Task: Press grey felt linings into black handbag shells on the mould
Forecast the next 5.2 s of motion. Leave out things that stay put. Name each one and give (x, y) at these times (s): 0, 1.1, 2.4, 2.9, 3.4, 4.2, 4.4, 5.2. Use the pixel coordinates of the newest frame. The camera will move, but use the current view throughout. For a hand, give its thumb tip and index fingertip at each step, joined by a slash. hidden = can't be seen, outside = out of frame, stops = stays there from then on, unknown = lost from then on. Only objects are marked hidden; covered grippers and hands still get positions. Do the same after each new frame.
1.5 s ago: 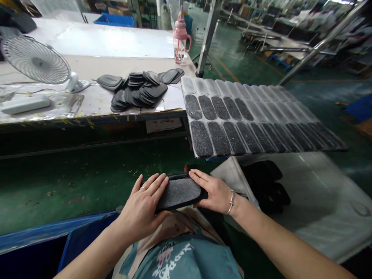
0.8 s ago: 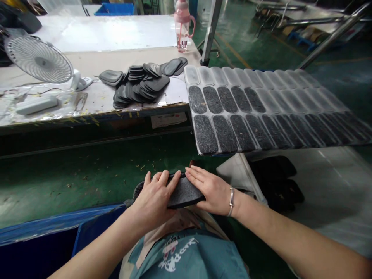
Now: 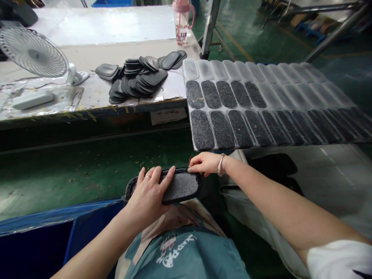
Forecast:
left hand: (168, 199)/(175, 168) (168, 197)/(179, 170) (169, 199)/(179, 170) (179, 202)/(187, 169) (178, 202)/(189, 171) (179, 201)/(190, 172) (179, 201)/(191, 172) (182, 201)/(192, 171)
right hand: (187, 173)/(190, 174) (192, 173)/(194, 177) (184, 173)/(197, 173) (187, 168)/(199, 178) (189, 173)/(198, 179) (195, 172)/(201, 182) (191, 169)/(199, 176) (196, 176)/(195, 178)

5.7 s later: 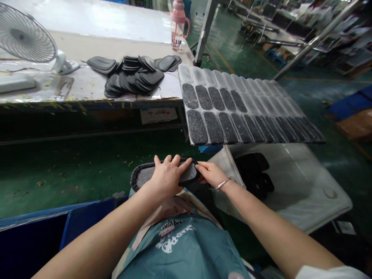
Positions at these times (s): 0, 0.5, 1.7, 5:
left hand: (182, 186)/(191, 158) (182, 186)/(190, 159) (148, 194)/(143, 166) unknown
right hand: (195, 165)/(190, 165) (192, 178)/(192, 162) (180, 186)/(169, 159) (145, 87)/(147, 83)

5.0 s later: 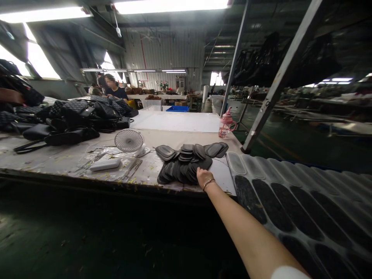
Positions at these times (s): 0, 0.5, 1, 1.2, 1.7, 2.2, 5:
black oval base panel: (203, 165) (214, 168) (239, 173) (272, 270) hidden outside outside
right hand: (196, 177)/(198, 172) (221, 172)/(224, 169) (249, 182)/(238, 182) outside unknown

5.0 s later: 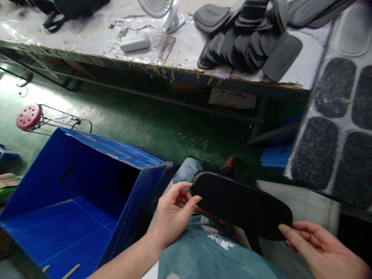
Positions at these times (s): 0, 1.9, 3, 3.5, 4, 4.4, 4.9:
right hand: (281, 227)/(288, 224) (281, 223)/(287, 224) (306, 232)/(296, 215) (299, 229)/(291, 219) (293, 231)/(295, 214) (290, 227)/(285, 210) (238, 229)/(248, 182)

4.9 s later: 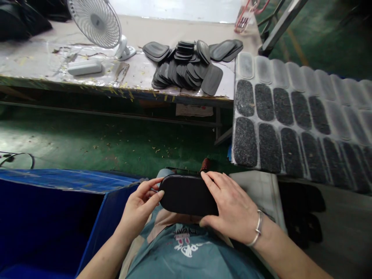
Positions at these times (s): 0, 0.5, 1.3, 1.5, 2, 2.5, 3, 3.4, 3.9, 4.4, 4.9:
black handbag shell with grey felt lining: (195, 192) (192, 195) (195, 199) (193, 198) (195, 197) (199, 196) (205, 197) (210, 197) (213, 198) (197, 197) (192, 200)
black oval base panel: (196, 196) (194, 196) (196, 198) (195, 197) (196, 196) (200, 195) (205, 196) (208, 197) (213, 198) (197, 196) (193, 199)
left hand: (163, 191)/(163, 179) (168, 199)/(167, 173) (186, 212)/(195, 181) (185, 211)/(195, 181) (190, 211)/(195, 180) (186, 209)/(194, 179) (185, 207)/(193, 176) (184, 204)/(194, 177) (185, 209)/(197, 179) (159, 214)/(151, 153) (168, 214)/(175, 169)
right hand: (203, 219)/(202, 174) (206, 209)/(199, 179) (207, 213)/(204, 181) (207, 211)/(203, 182) (208, 211)/(204, 179) (214, 217)/(214, 180) (227, 217)/(227, 183) (228, 222)/(235, 180) (224, 222)/(232, 177) (217, 209)/(211, 180) (217, 208)/(209, 179)

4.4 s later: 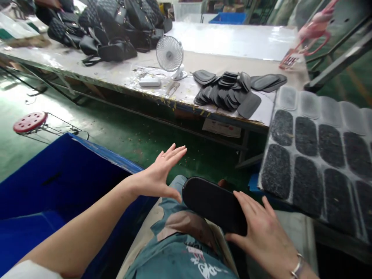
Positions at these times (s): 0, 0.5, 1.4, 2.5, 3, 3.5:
left hand: (185, 203)/(191, 151) (189, 208)/(205, 171) (189, 214)/(196, 164) (186, 193)/(190, 187) (189, 190)/(183, 183) (191, 190)/(184, 183)
right hand: (234, 226)/(234, 193) (234, 225)/(232, 192) (230, 225)/(238, 185) (231, 225)/(233, 192) (262, 223)/(267, 194) (259, 217)/(255, 205)

